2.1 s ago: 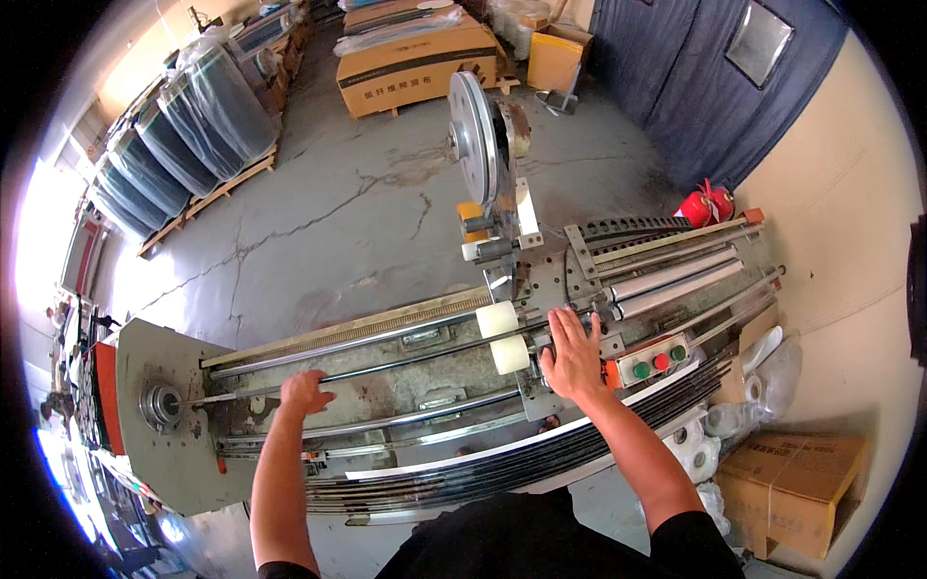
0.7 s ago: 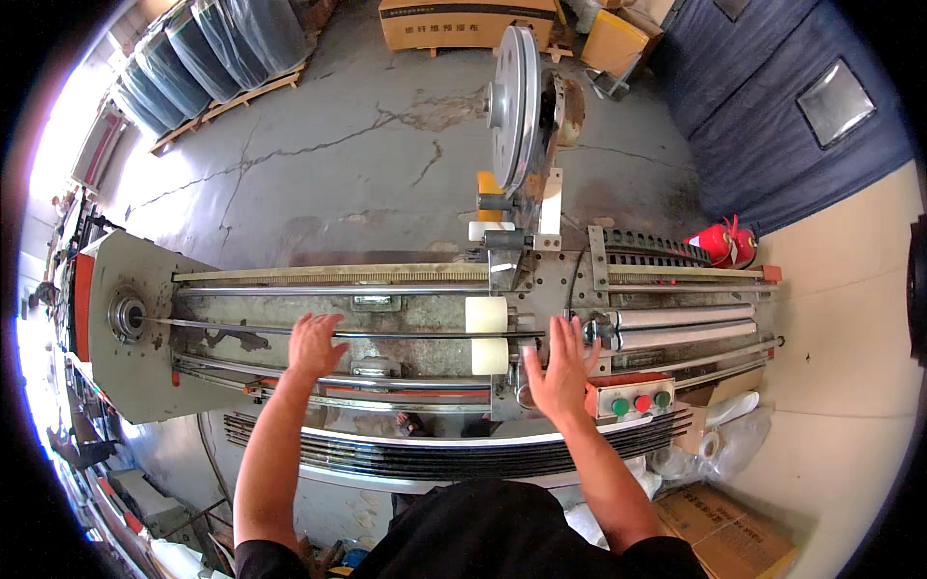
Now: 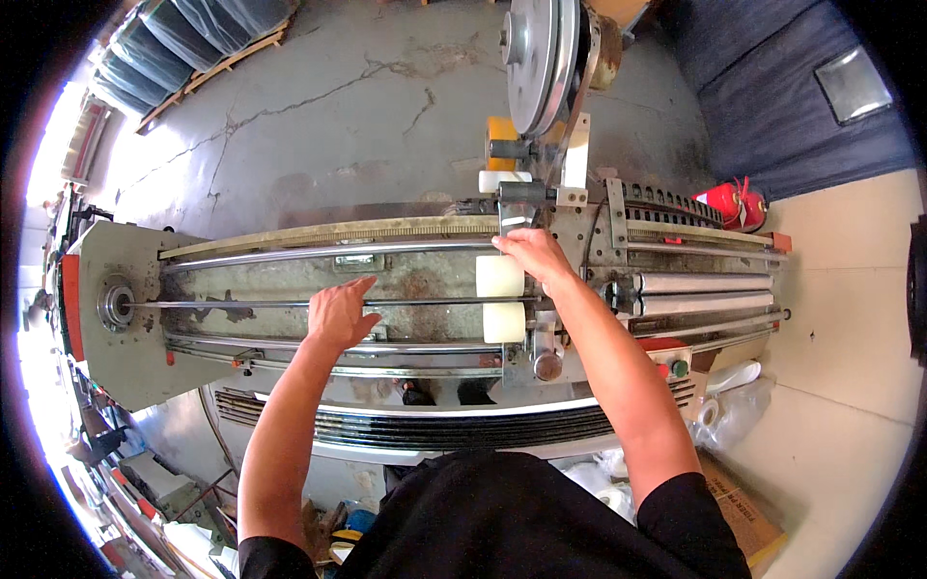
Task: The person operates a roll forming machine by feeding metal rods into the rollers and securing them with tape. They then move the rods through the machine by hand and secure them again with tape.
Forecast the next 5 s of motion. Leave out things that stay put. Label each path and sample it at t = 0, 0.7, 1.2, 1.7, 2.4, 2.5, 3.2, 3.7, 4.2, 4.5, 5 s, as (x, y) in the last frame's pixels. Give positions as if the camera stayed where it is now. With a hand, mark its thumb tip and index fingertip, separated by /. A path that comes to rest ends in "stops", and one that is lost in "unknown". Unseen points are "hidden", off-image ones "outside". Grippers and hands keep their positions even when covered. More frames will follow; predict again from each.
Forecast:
small white tape roll: hidden hidden hidden (558, 349) (556, 347) (556, 347) (556, 355) (564, 364) (560, 386) stops
left hand: (372, 320)/(368, 282) (471, 326)/(470, 294) (473, 326)/(471, 292) (467, 323)/(462, 289) (465, 304)/(464, 264) (464, 303)/(465, 263) (466, 309)/(468, 262) (482, 304)/(473, 239) (492, 293)/(486, 242) (478, 294)/(482, 242) (492, 294)/(467, 244)
right hand: (492, 238)/(505, 255) (512, 221)/(516, 233) (536, 296)/(523, 308) (561, 386)/(560, 373) (557, 360)/(547, 344) (557, 359)/(549, 344) (551, 358)/(558, 354) (567, 372)/(575, 364) (557, 394)/(570, 380) stops

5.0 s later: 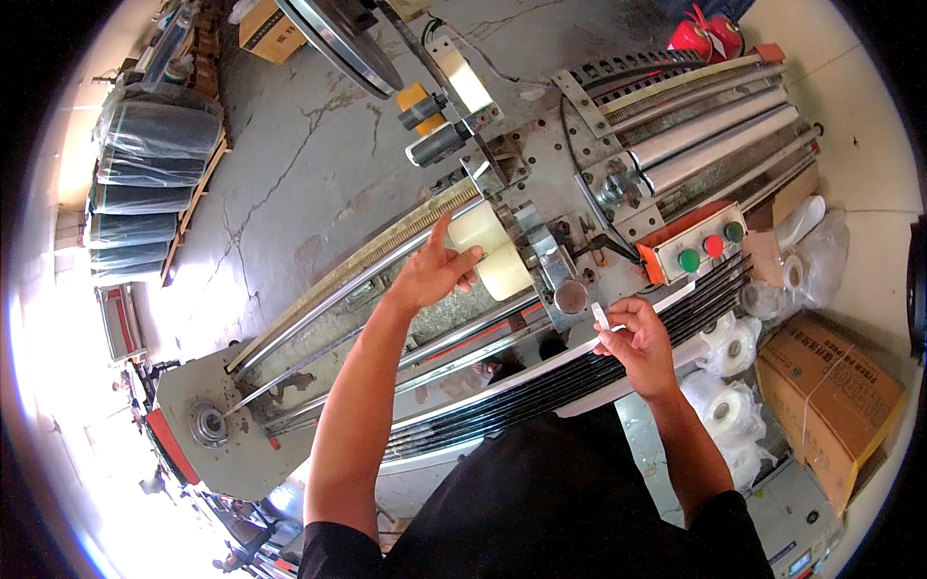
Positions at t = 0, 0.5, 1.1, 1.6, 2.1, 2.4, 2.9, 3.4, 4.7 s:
small white tape roll: (601, 317) (517, 304) (487, 284) (481, 284) (491, 309) (452, 250) (454, 278) (489, 314) (590, 274)
left hand: (482, 255)/(443, 220) (476, 257)/(450, 227) (477, 265)/(476, 266) (476, 267)/(481, 274) (469, 263)/(459, 266) (468, 266)/(451, 268) (469, 270)/(447, 268) (480, 270)/(483, 277) (491, 291)/(487, 282)
right hand: (601, 334)/(611, 309) (517, 318)/(529, 294) (485, 291)/(502, 272) (484, 274)/(496, 260) (521, 276)/(514, 290) (488, 218)/(477, 232) (495, 245)/(483, 253) (492, 285)/(490, 293) (473, 355)/(463, 336)

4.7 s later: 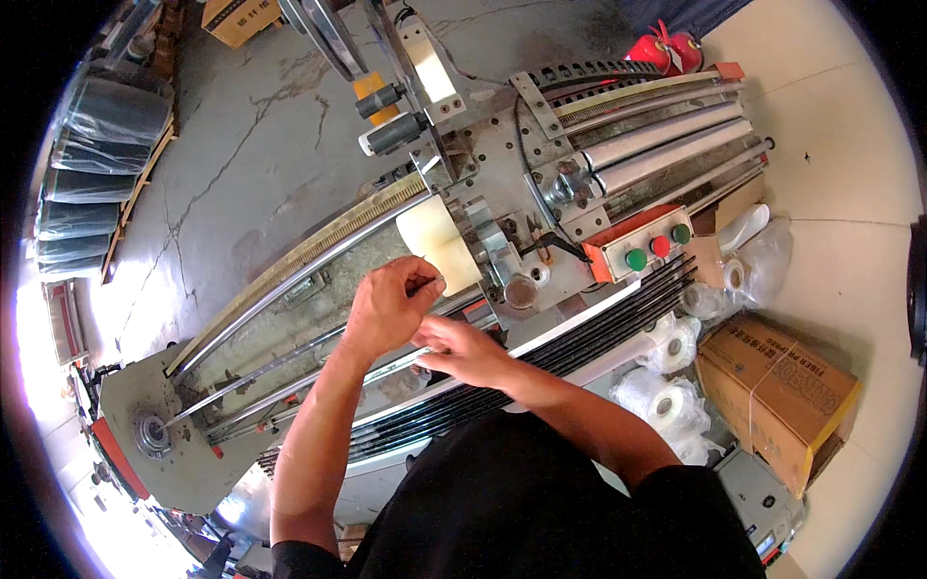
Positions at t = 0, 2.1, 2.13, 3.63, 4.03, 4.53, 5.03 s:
long thin dark rod: (301, 349) (447, 431) (447, 432) hidden hidden hidden hidden
long thin dark rod: hidden hidden hidden (431, 440) (488, 373) (554, 221) (533, 206)
left hand: (437, 288)/(432, 279) (445, 428)/(458, 438) (444, 429)/(457, 440) (262, 492)/(259, 486) (271, 453)/(273, 444) (282, 385)/(282, 376) (288, 339)/(289, 331)
right hand: (419, 354)/(408, 335) (668, 297)/(669, 309) (665, 297)/(669, 312) (380, 475)/(385, 464) (457, 410)/(451, 400) (529, 238)/(521, 227) (519, 223)/(509, 205)

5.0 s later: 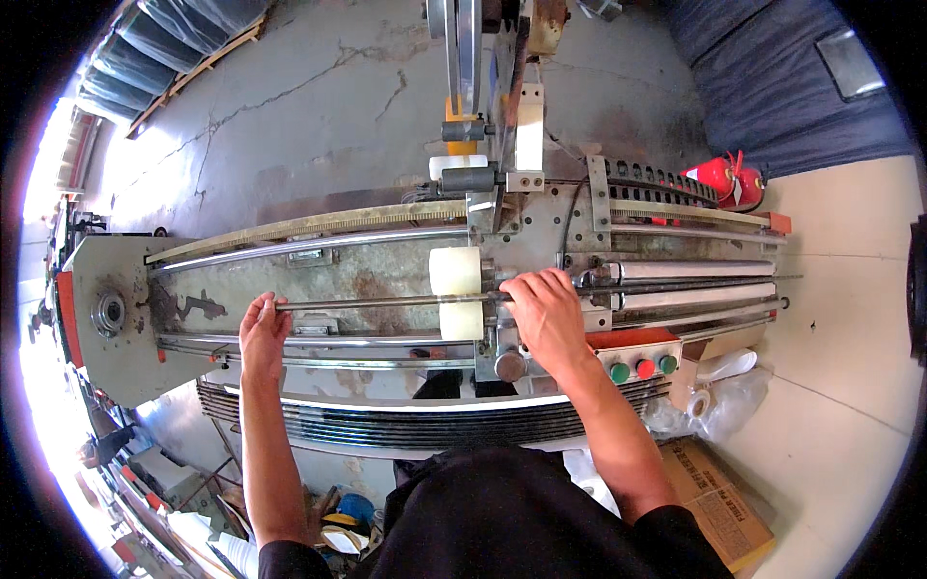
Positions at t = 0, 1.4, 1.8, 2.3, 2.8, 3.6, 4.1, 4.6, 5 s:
long thin dark rod: (533, 294) (529, 322) (528, 329) (530, 331) (526, 332) (527, 314) stops
clear wrapping tape strip: hidden (430, 242) (446, 237) (453, 235) (450, 241) (467, 234) stops
left hand: (268, 300)/(272, 293) (412, 294)/(414, 302) (431, 305)/(426, 288) (427, 301)/(415, 281) (427, 312)/(427, 312) (449, 319)/(434, 297) (454, 332)/(452, 306) (446, 328)/(429, 249) (449, 328)/(436, 252)
right hand: (510, 306)/(509, 287) (513, 331)/(509, 318) (511, 339)/(510, 323) (513, 339)/(510, 326) (512, 342)/(512, 327) (512, 328)/(511, 307) (510, 325)/(510, 302) stops

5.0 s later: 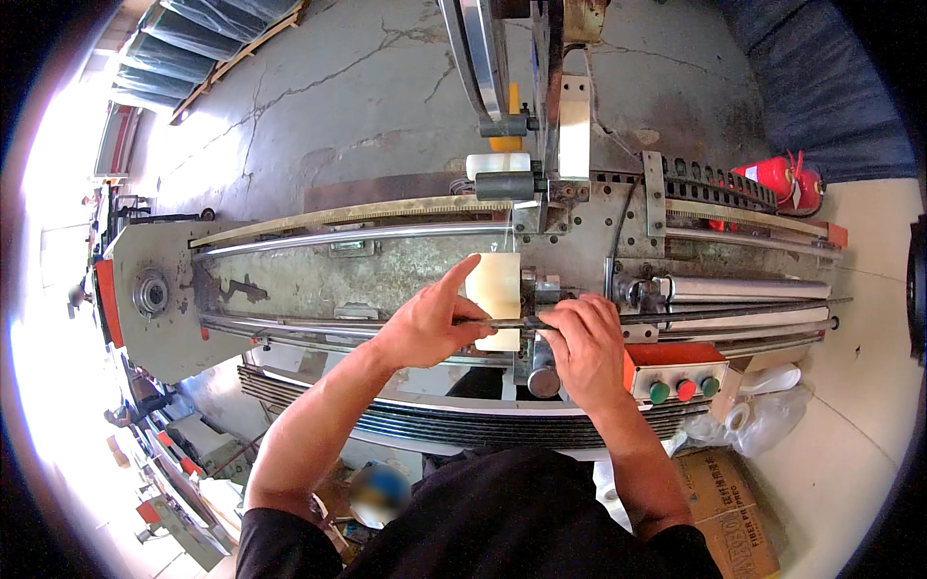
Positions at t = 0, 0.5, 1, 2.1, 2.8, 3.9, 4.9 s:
long thin dark rod: (568, 323) (573, 319) (577, 304) (596, 293) (591, 296) (299, 288) (316, 273)
left hand: (483, 336)/(473, 255) (478, 324)/(470, 263) (444, 313)/(447, 298) (500, 339)/(503, 288) (500, 343)/(503, 289) (281, 322)/(269, 283) (215, 327)/(204, 297)
right hand: (544, 333)/(548, 313) (550, 328)/(559, 312) (573, 315)/(576, 294) (680, 395)/(691, 376) (501, 461)/(495, 450) (296, 428)/(287, 411) (654, 244)/(670, 236)

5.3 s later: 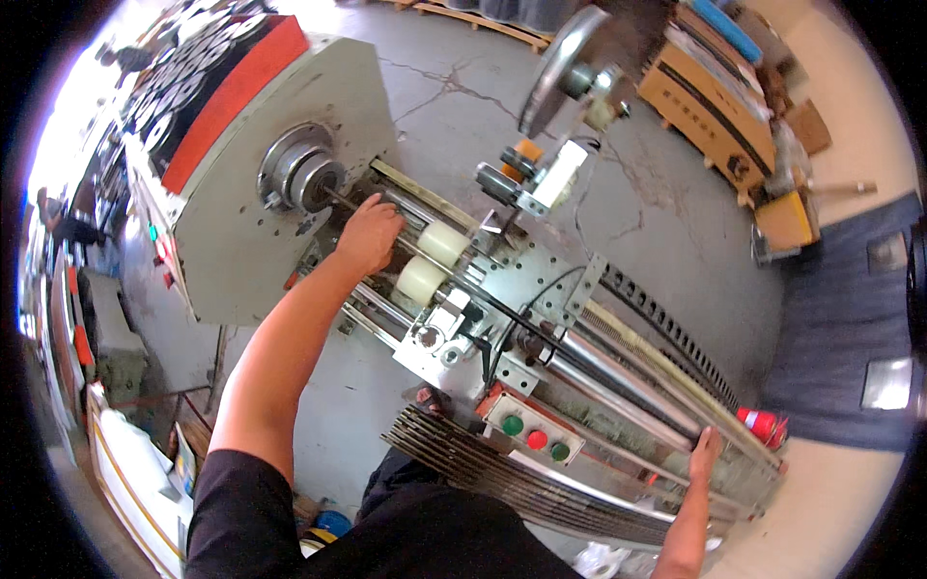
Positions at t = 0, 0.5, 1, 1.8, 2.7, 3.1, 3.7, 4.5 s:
long thin dark rod: (507, 311) (501, 306) (502, 303) (498, 304) (492, 301) (512, 314) (640, 387) (608, 400)
left hand: (384, 249)/(401, 224) (370, 242)/(383, 222) (371, 237)/(380, 219) (349, 224)/(358, 212) (397, 266)/(412, 248) (373, 238)/(375, 229) (402, 246)/(414, 219) (520, 379)/(532, 354)
right hand: (706, 429)/(715, 426) (706, 427)/(715, 423) (699, 430)/(715, 423) (662, 418)/(684, 403) (599, 396)/(626, 378) (604, 359)/(629, 344) (801, 228)/(805, 229) (654, 451)/(679, 434)

